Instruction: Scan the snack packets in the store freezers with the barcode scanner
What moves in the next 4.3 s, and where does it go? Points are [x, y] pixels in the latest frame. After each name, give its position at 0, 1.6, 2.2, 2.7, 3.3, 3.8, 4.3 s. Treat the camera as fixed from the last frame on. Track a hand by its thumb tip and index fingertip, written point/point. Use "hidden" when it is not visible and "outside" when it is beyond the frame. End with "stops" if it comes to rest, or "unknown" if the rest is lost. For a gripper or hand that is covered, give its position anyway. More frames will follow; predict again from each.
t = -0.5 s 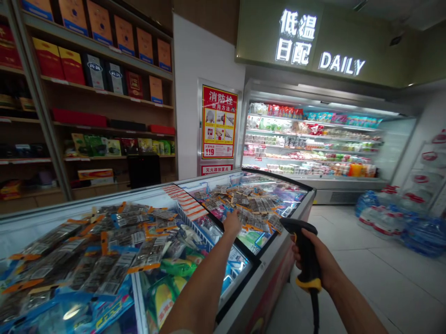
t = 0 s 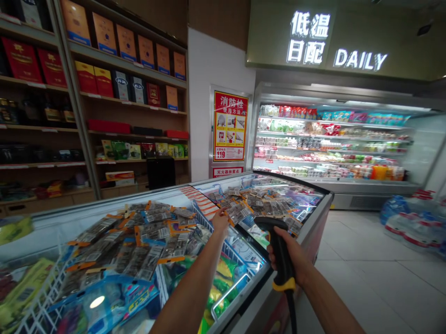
black and yellow barcode scanner: [280, 250] [300, 251] [323, 256] [315, 256] [280, 250] [280, 246] [297, 247]
orange-edged snack packet: hidden hidden hidden [255, 222] [227, 209] [213, 207] [182, 212]
right hand: [273, 228]/[268, 238] [293, 231]/[290, 239] [316, 237]/[312, 243] [306, 234]/[301, 242] [271, 225]/[266, 236] [272, 224]/[268, 233] [290, 227]/[286, 236]

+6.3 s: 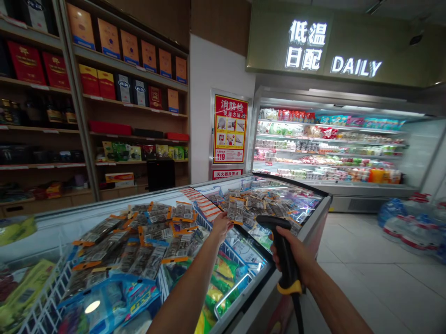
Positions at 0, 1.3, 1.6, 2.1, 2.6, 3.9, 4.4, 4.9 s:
black and yellow barcode scanner: [284, 251] [303, 252] [308, 253] [320, 255] [302, 253] [279, 246] [304, 247] [309, 248]
orange-edged snack packet: [236, 211] [161, 210] hidden hidden hidden hidden hidden hidden
orange-edged snack packet: hidden hidden hidden [245, 220] hidden [206, 208] [168, 208] hidden
left hand: [233, 222]/[233, 213] [171, 213]/[170, 207] [199, 207]/[197, 198] [246, 219]/[238, 215] unknown
right hand: [276, 228]/[272, 238] [297, 232]/[292, 240] [301, 231]/[296, 240] [312, 234]/[307, 242] [293, 229]/[289, 238] [273, 224]/[269, 233] [297, 228]/[293, 236] [301, 226]/[297, 234]

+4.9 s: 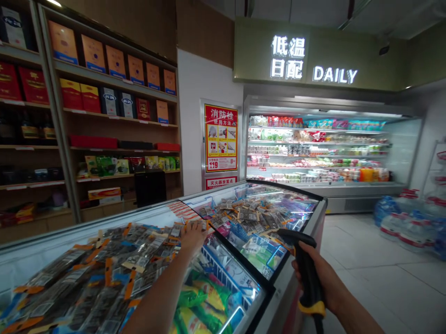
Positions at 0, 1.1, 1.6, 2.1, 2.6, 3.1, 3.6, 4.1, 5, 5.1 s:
black and yellow barcode scanner: [307, 269] [289, 262] [265, 283] [261, 285] [255, 286] [258, 287] stops
orange-edged snack packet: hidden [223, 219] [208, 223] [205, 227] [203, 226] stops
left hand: [204, 231]/[204, 226] [221, 221]/[222, 217] [206, 231]/[205, 224] [201, 233]/[202, 227] [197, 230]/[199, 229] stops
right hand: [296, 242]/[293, 253] [280, 236]/[277, 248] [254, 249]/[251, 263] [250, 253]/[247, 267] [243, 253]/[242, 267] [246, 253]/[244, 267] [246, 254]/[242, 271] stops

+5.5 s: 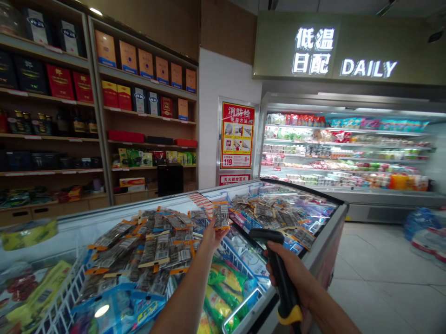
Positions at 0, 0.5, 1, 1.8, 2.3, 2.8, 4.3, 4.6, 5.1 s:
black and yellow barcode scanner: [278, 271] [280, 272] [279, 270] [277, 269] [272, 269] [307, 252] [327, 262] [295, 261] [272, 268]
orange-edged snack packet: [221, 215] [221, 215] [221, 215] [220, 215] [219, 215] [200, 217] hidden hidden hidden
orange-edged snack packet: hidden hidden hidden hidden hidden hidden [260, 227] [240, 218] [221, 215]
left hand: [216, 218]/[219, 218] [216, 217]/[219, 217] [216, 217]/[219, 218] [214, 217]/[218, 217] [214, 217]/[217, 217] [196, 216]/[197, 214] [259, 224]/[257, 221] [231, 226]/[231, 222] [217, 226]/[214, 223]
right hand: [269, 242]/[268, 255] [269, 242]/[268, 257] [269, 241]/[267, 254] [268, 239]/[263, 251] [263, 241]/[258, 253] [298, 230]/[296, 238] [315, 235]/[310, 244] [286, 234]/[282, 244] [263, 239]/[261, 252]

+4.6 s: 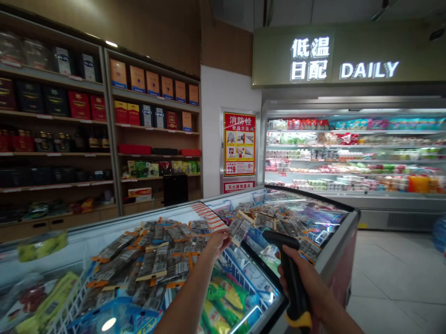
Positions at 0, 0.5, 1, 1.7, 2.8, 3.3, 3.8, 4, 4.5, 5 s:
black and yellow barcode scanner: [291, 276] [266, 282] [269, 284] [264, 281] [315, 269] [331, 264] [325, 263] [308, 260] [268, 270] [258, 272]
orange-edged snack packet: [239, 227] [220, 225] [218, 223] [219, 224] [178, 231] hidden hidden hidden hidden hidden
tan-edged snack packet: hidden hidden hidden hidden hidden hidden hidden [245, 221] [215, 223] [211, 223]
left hand: [230, 236]/[230, 232] [216, 237]/[212, 234] [215, 235]/[211, 232] [214, 232]/[212, 231] [193, 227]/[185, 226] [235, 214]/[231, 210] unknown
right hand: [282, 245]/[278, 256] [257, 251]/[255, 265] [259, 251]/[256, 266] [254, 249]/[250, 263] [304, 243]/[302, 253] [321, 240]/[318, 250] [316, 240]/[312, 248] [299, 235]/[294, 245] [258, 240]/[255, 253] [248, 242]/[246, 255]

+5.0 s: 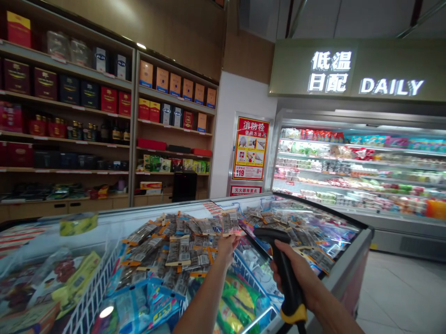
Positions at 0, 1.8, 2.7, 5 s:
black and yellow barcode scanner: [284, 270] [333, 269] [290, 277] [385, 294]
orange-edged snack packet: hidden [271, 230] [234, 221] hidden
left hand: [237, 235]/[234, 234] [271, 233]/[268, 230] [238, 236]/[233, 233] [290, 239]/[283, 230]
right hand: [274, 242]/[271, 254] [323, 246]/[319, 255] [278, 247]/[276, 260] [372, 268]/[368, 276]

